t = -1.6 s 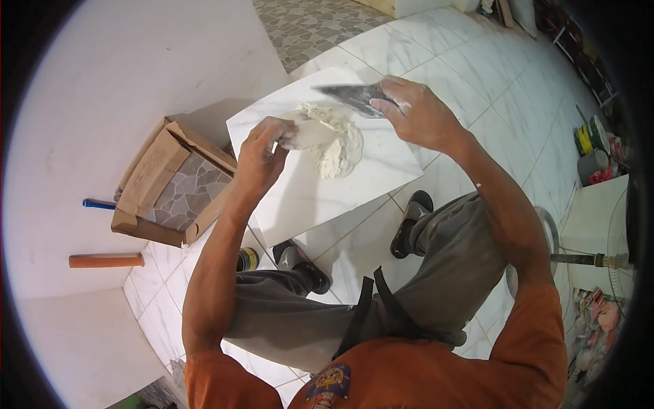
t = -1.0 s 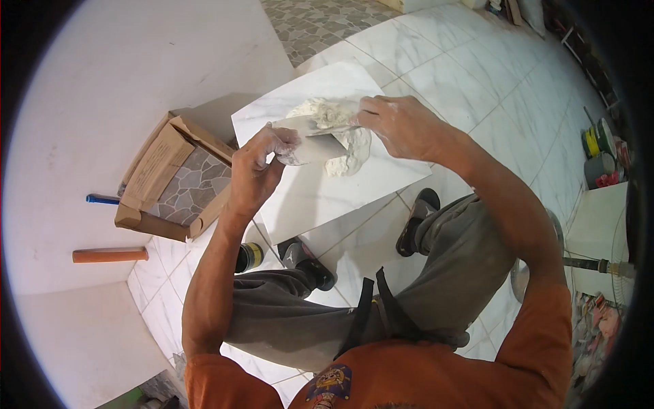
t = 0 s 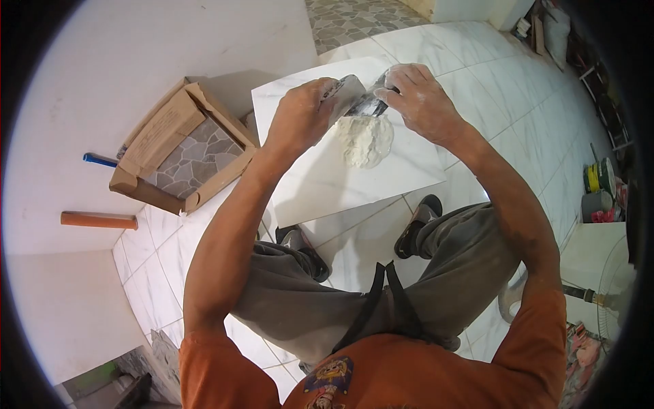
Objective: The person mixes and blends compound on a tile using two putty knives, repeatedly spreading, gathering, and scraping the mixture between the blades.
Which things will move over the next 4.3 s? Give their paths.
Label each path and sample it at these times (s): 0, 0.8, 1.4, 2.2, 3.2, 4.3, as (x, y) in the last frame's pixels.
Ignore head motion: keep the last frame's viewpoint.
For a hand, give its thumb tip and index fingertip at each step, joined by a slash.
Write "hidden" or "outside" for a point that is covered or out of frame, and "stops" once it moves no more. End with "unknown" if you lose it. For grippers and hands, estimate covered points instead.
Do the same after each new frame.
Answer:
light gray metal putty knife: (342, 97) (320, 106) (313, 101) (352, 80) (340, 58) (357, 55)
dark metal putty knife: (372, 99) (412, 114) (412, 90) (389, 79) (386, 70) (373, 96)
left hand: (337, 100)/(334, 87) (316, 90)/(306, 82) (307, 83)/(295, 75) (347, 75)/(335, 62) (340, 68)/(325, 58) (359, 76)/(348, 69)
right hand: (396, 102)/(385, 93) (424, 85)/(416, 78) (431, 91)/(426, 78) (400, 74)/(398, 73) (403, 73)/(402, 82) (382, 101)/(386, 103)

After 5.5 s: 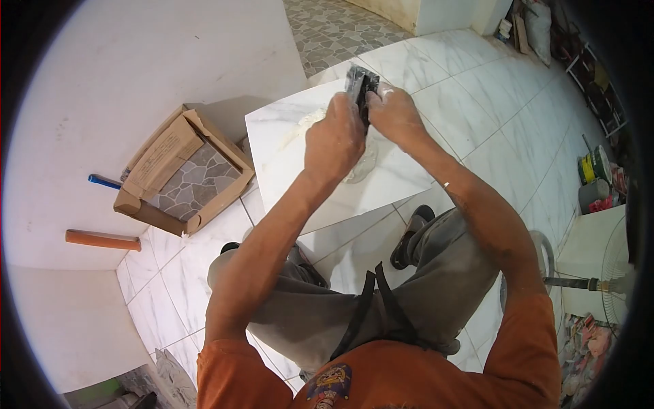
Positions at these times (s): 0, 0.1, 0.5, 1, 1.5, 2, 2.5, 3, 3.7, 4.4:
light gray metal putty knife: (354, 90) (351, 90) (311, 94) (318, 115) (315, 119) (306, 121) (318, 131) (277, 124) (312, 135) (293, 130)
dark metal putty knife: (368, 94) (363, 92) (366, 110) (391, 107) (389, 91) (357, 119) (350, 110) (362, 115) (360, 127) (332, 149)
left hand: (357, 113)/(349, 109) (357, 110)/(348, 107) (307, 100)/(297, 92) (292, 133)/(300, 122) (289, 131)/(294, 122) (277, 132)/(286, 122) (293, 142)/(298, 137) (253, 108)/(248, 105) (301, 110)/(309, 115) (279, 107)/(283, 112)
right hand: (370, 94)/(374, 100) (366, 99)/(371, 106) (384, 101)/(387, 103) (415, 100)/(401, 89) (411, 95)/(418, 96) (397, 129)/(386, 119) (380, 110)/(370, 104) (377, 98)/(371, 107) (358, 109)/(358, 119) (369, 153)/(355, 146)

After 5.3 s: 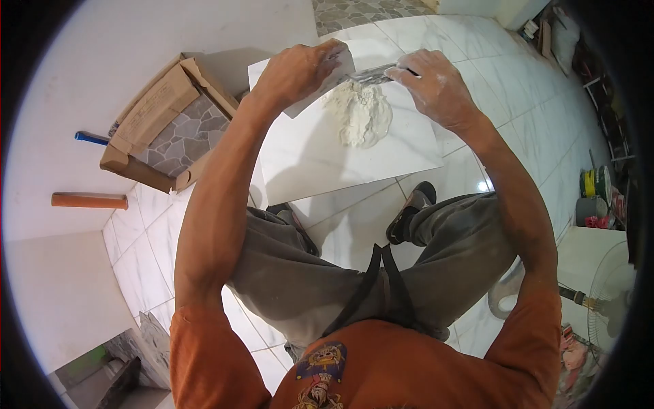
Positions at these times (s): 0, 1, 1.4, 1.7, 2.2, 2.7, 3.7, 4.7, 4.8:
light gray metal putty knife: (325, 80) (254, 102) (246, 115) (252, 114) (258, 113) (245, 116) (257, 109) (222, 98) (215, 98)
dark metal putty knife: (374, 75) (378, 86) (375, 90) (369, 84) (371, 80) (359, 108) (354, 126) (341, 59) (323, 53)
left hand: (335, 62)/(335, 46) (223, 74)/(223, 77) (230, 89)/(226, 93) (238, 87)/(233, 88) (243, 88)/(237, 88) (231, 91)/(228, 96) (251, 90)/(251, 94) (209, 87)/(208, 89) (199, 89)/(197, 90)
right hand: (409, 82)/(396, 73) (406, 96)/(386, 88) (398, 99)/(382, 96) (392, 89)/(376, 88) (387, 84)/(370, 80) (384, 100)/(367, 100) (382, 120)/(362, 122) (350, 46)/(337, 36) (330, 41)/(320, 32)

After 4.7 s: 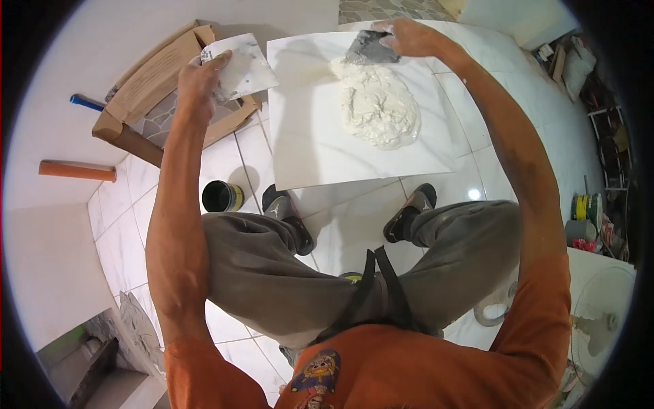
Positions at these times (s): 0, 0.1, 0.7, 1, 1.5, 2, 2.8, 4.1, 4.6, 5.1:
light gray metal putty knife: (241, 67) (233, 66) (187, 71) (204, 67) (271, 68) (392, 78) (329, 59) (373, 81) (312, 65) (287, 56)
dark metal putty knife: (372, 48) (352, 39) (277, 83) (322, 75) (368, 78) (410, 82) (422, 56) (405, 70) (391, 45) (352, 76)
left hand: (230, 53)/(227, 55) (218, 53)/(214, 55) (164, 57)/(160, 63) (181, 50)/(176, 54) (257, 41)/(252, 40) (393, 73)/(369, 58) (316, 38)/(309, 33) (359, 62)/(337, 48) (295, 44)/(288, 45) (267, 36)/(263, 36)
right hand: (384, 37)/(371, 24) (362, 28)/(352, 18) (271, 69)/(261, 77) (325, 64)/(317, 71) (388, 77)/(376, 71) (409, 74)/(410, 76) (426, 42)/(427, 38) (414, 57)/(411, 46) (390, 31)/(388, 25) (356, 70)/(342, 68)

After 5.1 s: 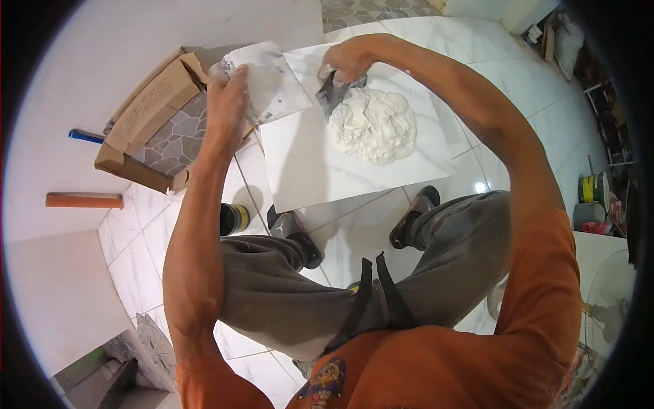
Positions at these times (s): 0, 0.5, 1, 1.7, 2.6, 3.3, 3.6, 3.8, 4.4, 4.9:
light gray metal putty knife: (269, 83) (341, 99) (373, 98) (333, 85) (364, 96) (350, 91) (365, 103) (363, 101) (310, 85) (349, 90)
dark metal putty knife: (338, 92) (386, 96) (407, 81) (428, 108) (401, 102) (392, 138) (391, 118) (385, 107) (424, 102) (390, 99)
left hand: (246, 66)/(243, 66) (328, 79)/(302, 68) (367, 84)/(345, 66) (324, 60)/(311, 54) (357, 76)/(338, 58) (351, 70)/(342, 50) (369, 84)/(363, 59) (366, 83)/(362, 56) (302, 60)/(287, 44) (339, 67)/(320, 55)
right hand: (341, 86)/(327, 84) (384, 84)/(385, 76) (421, 68)/(421, 67) (433, 97)/(436, 93) (412, 94)/(409, 91) (400, 132)/(397, 126) (394, 108)/(392, 105) (390, 100)/(388, 98) (428, 92)/(431, 92) (387, 84)/(394, 74)

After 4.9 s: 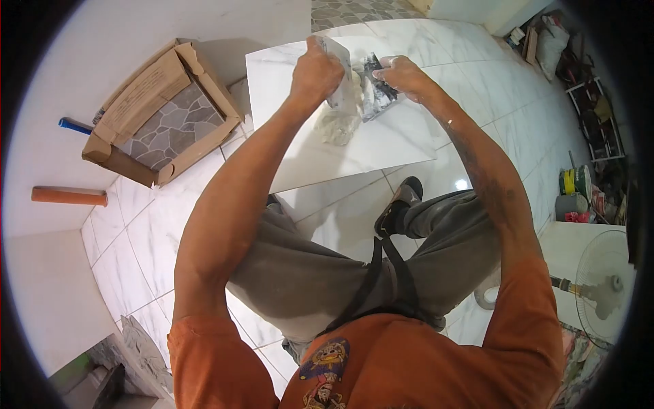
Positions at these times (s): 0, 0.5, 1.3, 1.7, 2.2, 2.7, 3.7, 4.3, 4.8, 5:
light gray metal putty knife: (340, 76) (322, 68) (329, 79) (338, 75) (312, 69) (341, 76) (336, 78) (300, 70) (279, 75) (298, 76)
dark metal putty knife: (376, 87) (399, 123) (350, 114) (364, 90) (375, 105) (364, 89) (365, 83) (386, 70) (350, 59) (344, 60)
left hand: (332, 54)/(314, 44) (320, 49)/(312, 30) (338, 64)/(338, 41) (336, 70)/(344, 45) (308, 48)/(298, 32) (339, 61)/(324, 45) (325, 57)/(306, 47) (289, 51)/(271, 40) (264, 54)/(251, 54) (282, 59)/(261, 57)
right hand: (374, 73)/(380, 65) (411, 113)/(408, 112) (362, 107)/(359, 103) (381, 85)/(378, 83) (383, 95)/(383, 95) (365, 76)/(361, 76) (363, 70)/(368, 66) (392, 55)/(397, 54) (346, 49)/(342, 43) (341, 48)/(338, 40)

